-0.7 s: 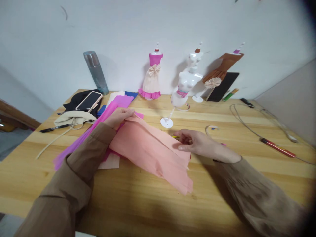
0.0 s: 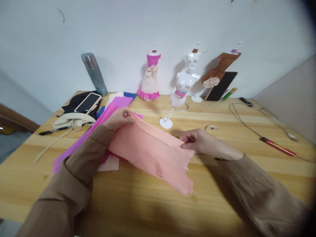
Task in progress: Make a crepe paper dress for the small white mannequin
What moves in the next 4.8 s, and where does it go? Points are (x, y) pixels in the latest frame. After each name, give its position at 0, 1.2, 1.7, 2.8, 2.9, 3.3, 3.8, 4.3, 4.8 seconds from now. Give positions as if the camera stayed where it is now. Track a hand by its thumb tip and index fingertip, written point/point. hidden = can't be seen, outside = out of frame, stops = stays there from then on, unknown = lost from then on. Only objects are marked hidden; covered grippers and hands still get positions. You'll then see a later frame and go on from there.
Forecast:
peach crepe paper sheet: (153, 151) (155, 154) (154, 152) (158, 160) (158, 159) (159, 155) (158, 154) (155, 153) (155, 151)
left hand: (135, 121)/(129, 116) (137, 121)/(134, 120) (136, 114)/(133, 115) (157, 137)/(151, 140) (154, 134)/(148, 136) (139, 120)/(137, 123) (138, 118)/(130, 120) (137, 118)/(132, 120) (137, 117)/(129, 119)
right hand: (180, 147)/(181, 146) (182, 149)/(183, 149) (183, 145)/(191, 147) (183, 150)/(190, 156) (184, 149)/(191, 155) (186, 145)/(194, 149) (186, 141)/(192, 148) (186, 142)/(193, 146) (185, 141)/(193, 146)

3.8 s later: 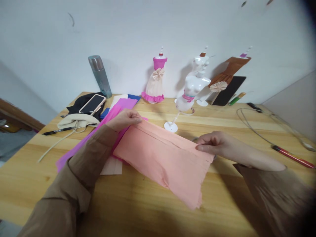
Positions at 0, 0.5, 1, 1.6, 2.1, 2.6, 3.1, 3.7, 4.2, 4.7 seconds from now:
left hand: (144, 121)/(135, 123) (142, 121)/(137, 122) (142, 120)/(134, 122) (183, 146)/(191, 145) (173, 140)/(171, 145) (146, 125)/(147, 129) (142, 123)/(145, 124) (147, 113)/(143, 114) (147, 119)/(144, 120) unknown
right hand: (194, 147)/(199, 155) (194, 148)/(200, 152) (193, 147)/(201, 152) (190, 154)/(204, 158) (193, 153)/(207, 159) (195, 153)/(210, 158) (199, 150)/(210, 157) (199, 147)/(203, 151) (195, 143)/(201, 146) (197, 148)/(203, 152)

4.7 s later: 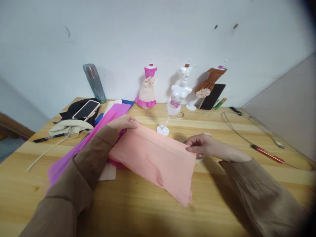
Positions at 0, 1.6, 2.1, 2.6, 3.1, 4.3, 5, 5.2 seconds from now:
peach crepe paper sheet: (154, 160) (144, 174) (143, 176) (142, 171) (145, 169) stops
scissors with red and yellow handles: (175, 145) (175, 145) (167, 150) (212, 170) (228, 189) (235, 202) (237, 210) (232, 205)
right hand: (185, 150)/(191, 154) (180, 175)/(191, 181) (179, 156)/(168, 150) (205, 178)/(196, 160) (232, 196)/(214, 175) (229, 206)/(212, 188) (229, 194)/(223, 222) (225, 191)/(224, 220)

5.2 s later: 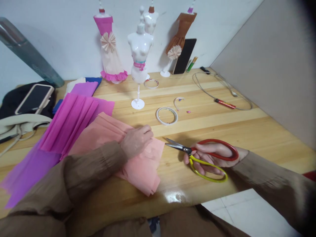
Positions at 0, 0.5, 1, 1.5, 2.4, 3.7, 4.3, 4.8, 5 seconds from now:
scissors with red and yellow handles: (195, 153) (186, 149) (185, 149) (186, 151) (186, 157) (188, 155) (187, 156) (182, 156) (183, 156)
left hand: (152, 137)/(149, 140) (152, 140)/(146, 142) (155, 144)/(158, 141) (152, 136)/(159, 132) (160, 148)/(154, 149) (155, 149)/(155, 144) (153, 145)/(150, 146) (155, 147)/(153, 149) (154, 148)/(153, 149)
right hand: (191, 143)/(190, 165) (183, 140)/(178, 159) (183, 140)/(175, 158) (185, 144)/(176, 159) (189, 152)/(177, 165) (191, 155)/(180, 166) (198, 156)/(177, 164) (194, 157)/(176, 167) (191, 157)/(176, 167)

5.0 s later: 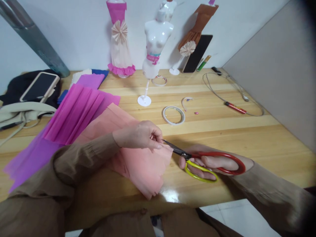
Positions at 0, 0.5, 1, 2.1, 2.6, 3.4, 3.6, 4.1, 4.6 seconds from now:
scissors with red and yellow handles: (193, 158) (195, 158) (205, 142) (198, 138) (185, 136) stops
left hand: (160, 147)/(158, 148) (156, 147)/(156, 147) (154, 142)/(148, 143) (155, 144)/(153, 143) (157, 139)/(154, 139) (157, 136)/(154, 136) (157, 136)/(154, 136) (160, 135)/(155, 137) (160, 135)/(153, 138)
right hand: (201, 160)/(182, 168) (201, 158)/(184, 168) (205, 147)/(191, 130) (198, 139)/(187, 128) (186, 138)/(176, 127) (184, 138)/(178, 128) (185, 136)/(179, 127) (187, 134)/(180, 126) (187, 134)/(180, 126)

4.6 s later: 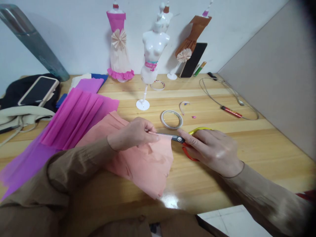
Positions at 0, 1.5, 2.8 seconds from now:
peach crepe paper sheet: (130, 153) (136, 152) (138, 152)
left hand: (158, 140)/(152, 142) (150, 135)/(144, 139) (154, 137)/(148, 138)

